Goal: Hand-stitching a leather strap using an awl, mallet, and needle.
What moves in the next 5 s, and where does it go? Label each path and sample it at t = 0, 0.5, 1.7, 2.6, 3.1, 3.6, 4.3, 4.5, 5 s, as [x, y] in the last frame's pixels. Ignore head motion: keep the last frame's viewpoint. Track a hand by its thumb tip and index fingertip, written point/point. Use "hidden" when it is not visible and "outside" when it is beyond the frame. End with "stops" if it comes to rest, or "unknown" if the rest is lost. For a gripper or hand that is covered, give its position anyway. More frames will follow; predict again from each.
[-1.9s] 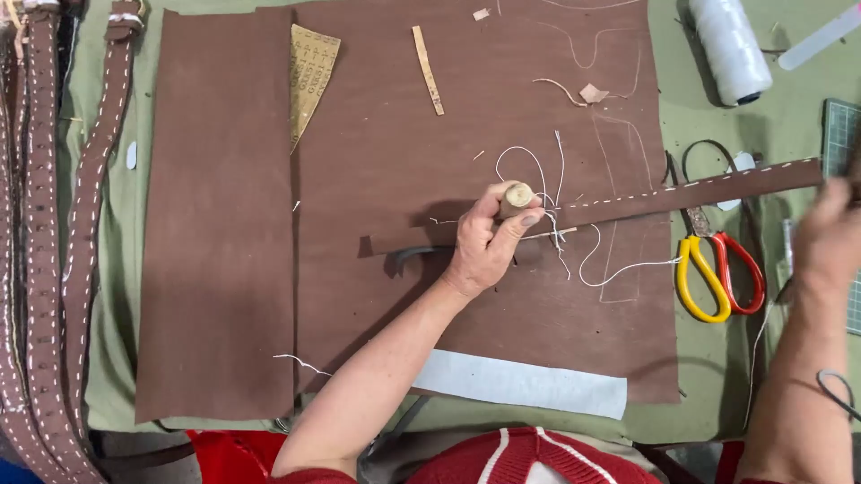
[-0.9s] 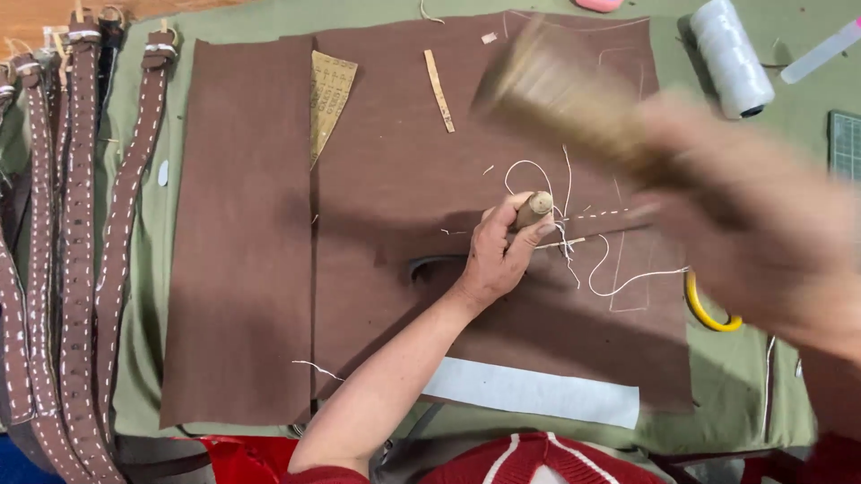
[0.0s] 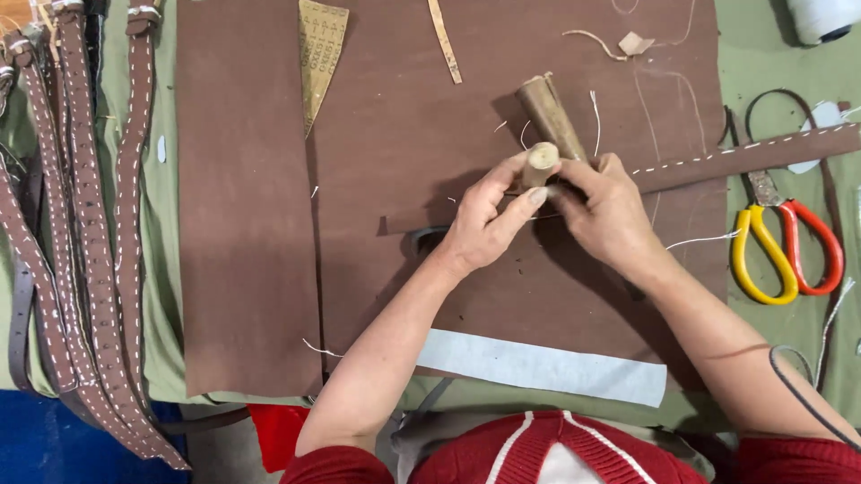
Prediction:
wooden-handled awl: [538, 167] [509, 168] [481, 154] [489, 156] [515, 167] [532, 145] [513, 158] [526, 158] [509, 162]
chisel with split wooden handle (mallet): [572, 151] [568, 161] [567, 161] [568, 161] [595, 143] [554, 167] [658, 43] [568, 157] [568, 170]
left hand: [541, 193]/[547, 156] [546, 193]/[521, 164] [516, 174]/[499, 130] [524, 178]/[512, 134] [541, 193]/[530, 157] [540, 187]/[536, 153] [531, 185]/[528, 167] [530, 187]/[528, 150] [539, 189]/[506, 157]
right hand: [555, 194]/[546, 167] [530, 209]/[539, 184] [528, 211]/[538, 184] [529, 210]/[538, 183] [585, 174]/[583, 108] [600, 201]/[544, 140] [635, 137]/[621, 78] [550, 202]/[542, 179] [530, 221]/[540, 193]

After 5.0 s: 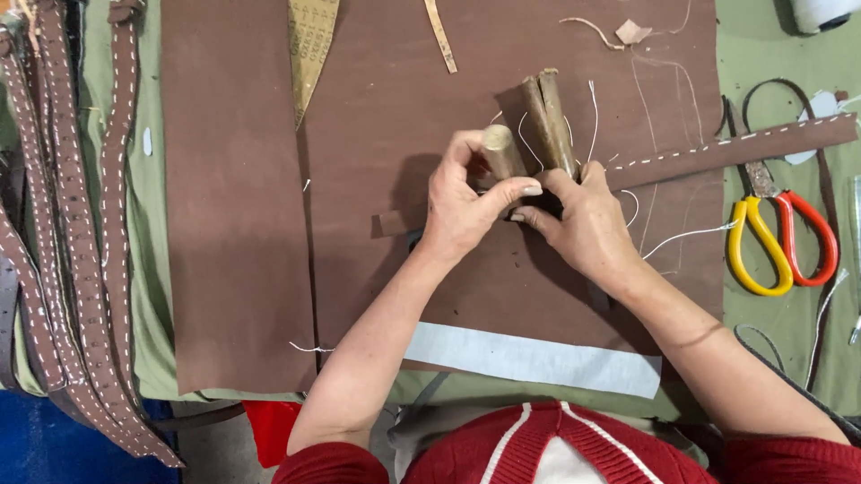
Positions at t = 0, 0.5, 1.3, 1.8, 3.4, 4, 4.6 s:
wooden-handled awl: [504, 157] [485, 137] [458, 124] [476, 131] [512, 159] [493, 151] [477, 138]
chisel with split wooden handle (mallet): [564, 164] [563, 166] [563, 164] [563, 164] [564, 148] [539, 167] [536, 166]
left hand: [535, 185]/[501, 152] [511, 164]/[502, 127] [480, 148]/[470, 107] [494, 159]/[485, 114] [523, 179]/[500, 167] [518, 181]/[504, 143] [505, 164]/[487, 124]
right hand: [526, 216]/[535, 188] [524, 216]/[533, 186] [518, 217]/[537, 187] [523, 217]/[534, 188] [602, 187]/[578, 105] [519, 215]/[522, 188] [513, 213]/[522, 194]

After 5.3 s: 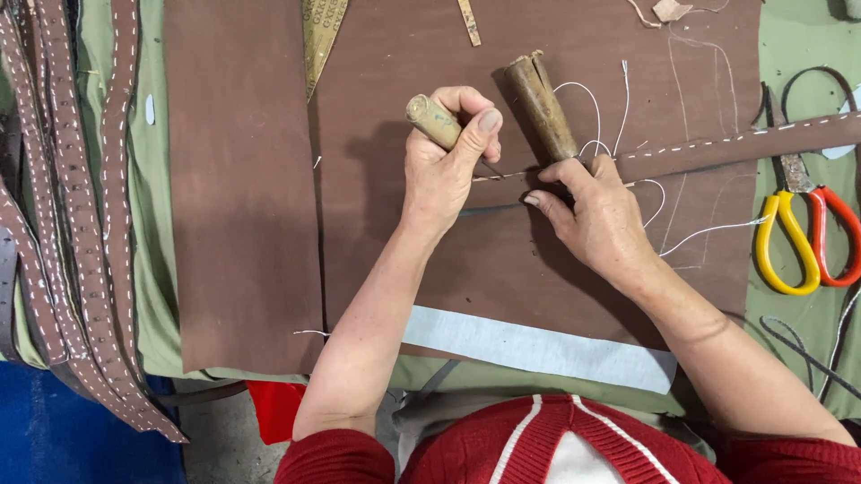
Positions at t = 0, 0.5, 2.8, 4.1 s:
wooden-handled awl: [447, 130] [460, 135] [519, 151] [468, 117]
chisel with split wooden handle (mallet): [560, 149] [562, 149] [557, 131] [564, 132]
left hand: [493, 111]/[486, 117] [505, 118]/[499, 117] [561, 150]/[522, 168] [521, 125]/[470, 131]
right hand: [533, 199]/[546, 176] [538, 199]/[543, 177] [589, 195]/[575, 92] [539, 183]/[543, 160]

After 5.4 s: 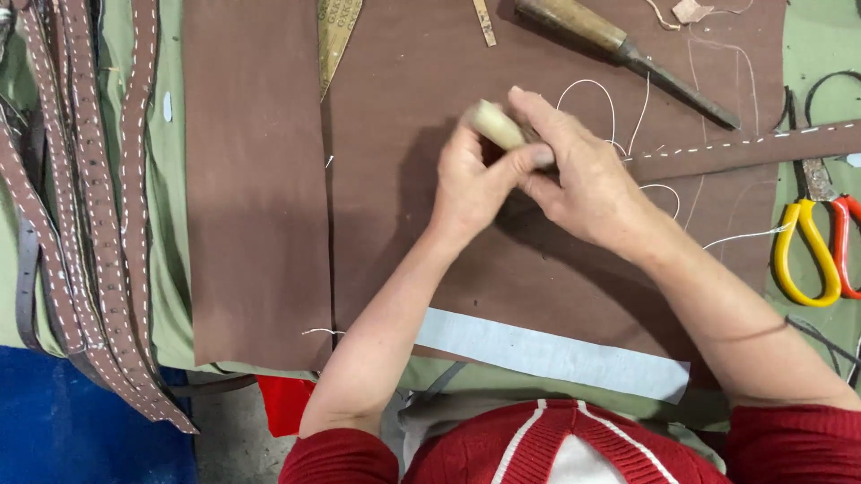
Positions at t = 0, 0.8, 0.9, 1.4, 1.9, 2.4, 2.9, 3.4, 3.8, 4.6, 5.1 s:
wooden-handled awl: [502, 129] [696, 146] [706, 144] [708, 143] [723, 141] [727, 134] [755, 119] [672, 87] [660, 99] [650, 107] [558, 152]
brown leather strap with partial white stitching: [659, 164] [669, 173] [675, 170] [675, 171] [684, 171] [681, 170] [687, 168] [635, 175] [627, 175] [716, 160] [715, 172]
left hand: [546, 148]/[518, 131] [431, 215]/[479, 194] [438, 192]/[484, 190] [494, 219]/[477, 171] [513, 211]/[509, 180] [535, 209]/[515, 169] [555, 230]/[551, 195] [554, 236]/[550, 195] [554, 239]/[549, 194] [549, 234]/[548, 195] [600, 164]/[593, 115]
right hand: [525, 179]/[526, 93] [680, 174]/[707, 167] [690, 171]/[715, 167] [694, 169]/[715, 167] [712, 168]/[727, 156] [698, 157]/[733, 139] [724, 138]/[768, 149] [656, 77]/[657, 88] [640, 89]/[646, 106] [602, 116]/[621, 115] [551, 177]/[560, 146]

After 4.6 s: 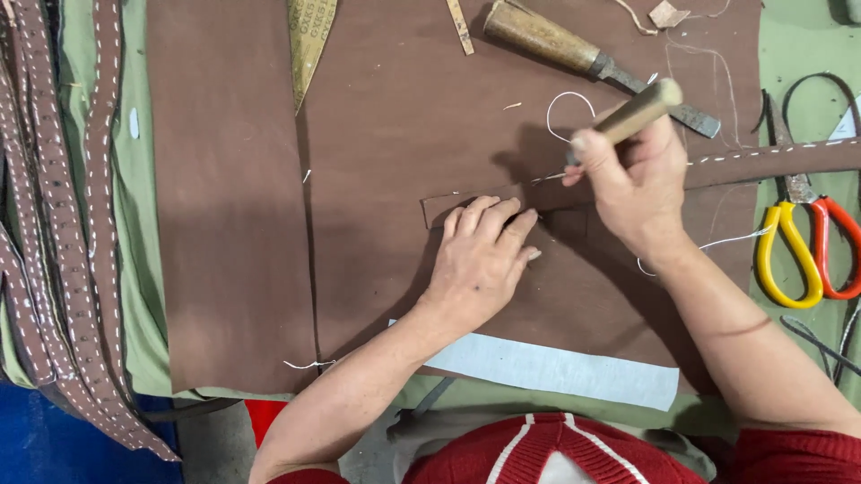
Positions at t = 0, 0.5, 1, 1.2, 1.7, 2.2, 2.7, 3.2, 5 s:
wooden-handled awl: [626, 121] [536, 169] [548, 163] [552, 160] [564, 159] [560, 161] [516, 140] [507, 142] [538, 159]
chisel with split wooden handle (mallet): [597, 65] [597, 65] [594, 68] outside outside outside [713, 67] [575, 137] [731, 94]
left hand: [531, 248]/[528, 209] [577, 183]/[569, 134] [584, 178]/[575, 145] [581, 178]/[571, 153] [584, 175]/[581, 166] [587, 180]/[580, 164] [539, 156]/[550, 123] [541, 171]/[526, 123] [551, 185]/[551, 161]
right hand: [579, 131]/[597, 129] [531, 191]/[538, 161] [604, 91]/[625, 75] [685, 46]/[709, 0] outside outside [680, 158]/[657, 92] [534, 198]/[546, 172] [763, 182]/[760, 130]

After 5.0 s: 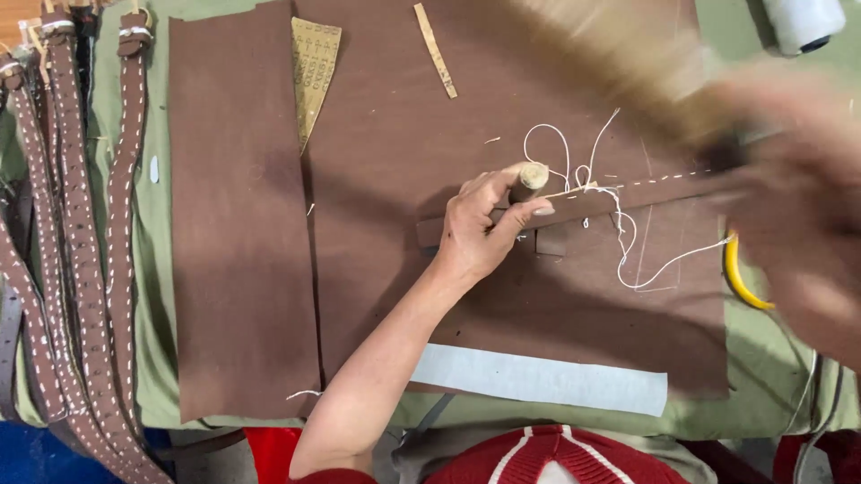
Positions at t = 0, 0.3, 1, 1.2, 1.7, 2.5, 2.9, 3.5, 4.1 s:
wooden-handled awl: [527, 183] [527, 184] [525, 187] [519, 183] [495, 171] [496, 197] [508, 187] [477, 173] [481, 172]
chisel with split wooden handle (mallet): [686, 121] [549, 190] [551, 170] stops
left hand: [541, 206]/[539, 185] [533, 202]/[515, 205] [542, 212]/[533, 180] [546, 207]/[522, 178] [522, 191]/[508, 169] [541, 206]/[525, 171] [535, 201]/[519, 159] [508, 187]/[482, 136] [505, 189]/[486, 134]
right hand: [724, 194]/[714, 150] [616, 220]/[576, 167] [525, 216]/[535, 202] [524, 217]/[533, 203] [522, 218]/[535, 202] [525, 218]/[534, 204] [523, 219]/[535, 203] [519, 220]/[534, 203] [525, 231]/[532, 203]

